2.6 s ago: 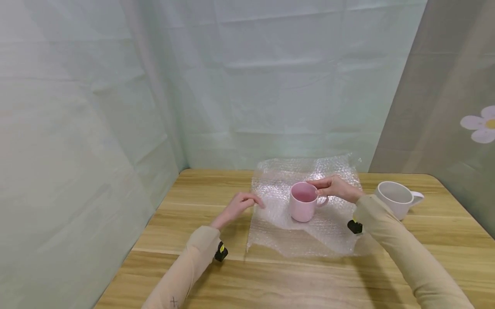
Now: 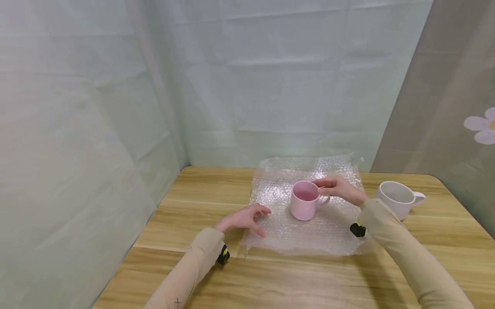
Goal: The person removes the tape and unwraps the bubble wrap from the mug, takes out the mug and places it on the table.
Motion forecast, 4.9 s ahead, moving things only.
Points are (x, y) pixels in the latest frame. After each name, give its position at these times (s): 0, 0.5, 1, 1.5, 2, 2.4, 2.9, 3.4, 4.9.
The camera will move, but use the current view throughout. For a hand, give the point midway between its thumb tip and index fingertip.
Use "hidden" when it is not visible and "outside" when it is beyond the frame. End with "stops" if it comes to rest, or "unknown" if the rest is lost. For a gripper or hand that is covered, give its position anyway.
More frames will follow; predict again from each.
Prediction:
pink mug: (305, 201) (305, 200) (305, 201) (304, 201) (304, 201) (309, 196) (322, 193) (339, 194) (400, 217)
right hand: (308, 189) (314, 193) (313, 196) (313, 196) (312, 195) (317, 192) (332, 188) (349, 188) (418, 211)

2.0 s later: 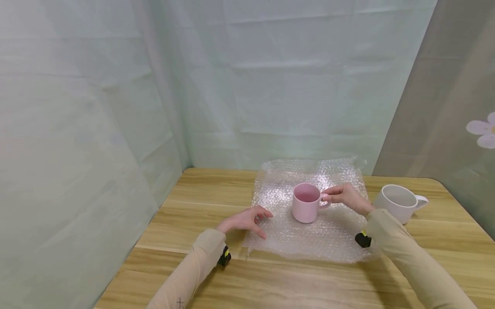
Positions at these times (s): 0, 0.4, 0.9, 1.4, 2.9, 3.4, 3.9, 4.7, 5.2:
pink mug: (306, 203) (311, 199) (324, 196) (341, 196) (403, 221) (414, 226) (418, 230) (416, 234) hidden
right hand: (315, 198) (319, 194) (335, 191) (352, 191) (421, 215) (432, 221) (433, 226) (430, 229) unknown

